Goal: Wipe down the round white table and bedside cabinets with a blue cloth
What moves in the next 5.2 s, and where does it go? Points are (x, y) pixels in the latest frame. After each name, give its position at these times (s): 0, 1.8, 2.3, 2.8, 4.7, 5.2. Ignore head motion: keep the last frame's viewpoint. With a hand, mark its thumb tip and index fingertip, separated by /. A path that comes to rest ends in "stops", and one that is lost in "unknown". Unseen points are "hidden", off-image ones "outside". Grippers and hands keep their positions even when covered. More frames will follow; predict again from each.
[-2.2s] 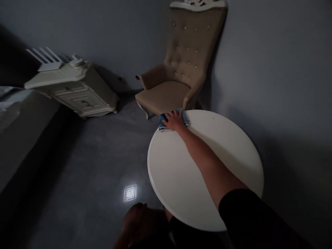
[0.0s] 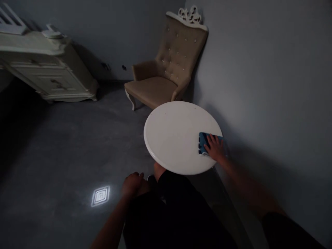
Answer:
folded blue cloth: (211, 144) (213, 130) (210, 130) hidden (200, 163) (191, 117)
left hand: (142, 173)/(139, 179) (143, 143)/(141, 147) (148, 134)/(146, 139) stops
right hand: (205, 145)/(206, 136) (210, 132)/(212, 125) (208, 132)/(208, 123) unknown

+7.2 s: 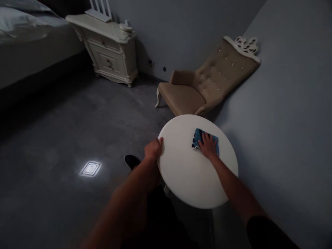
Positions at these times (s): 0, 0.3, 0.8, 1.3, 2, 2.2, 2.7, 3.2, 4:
folded blue cloth: (205, 141) (201, 187) (199, 139) (200, 124) (189, 153) (191, 134) (190, 125) (178, 173) (182, 126)
right hand: (199, 140)/(202, 134) (191, 185)/(193, 169) (193, 137)/(196, 130) (194, 122)/(198, 118) (182, 153)/(184, 143) (184, 133)/(188, 127) (184, 123)/(189, 118) (170, 174)/(171, 158) (175, 124)/(179, 118)

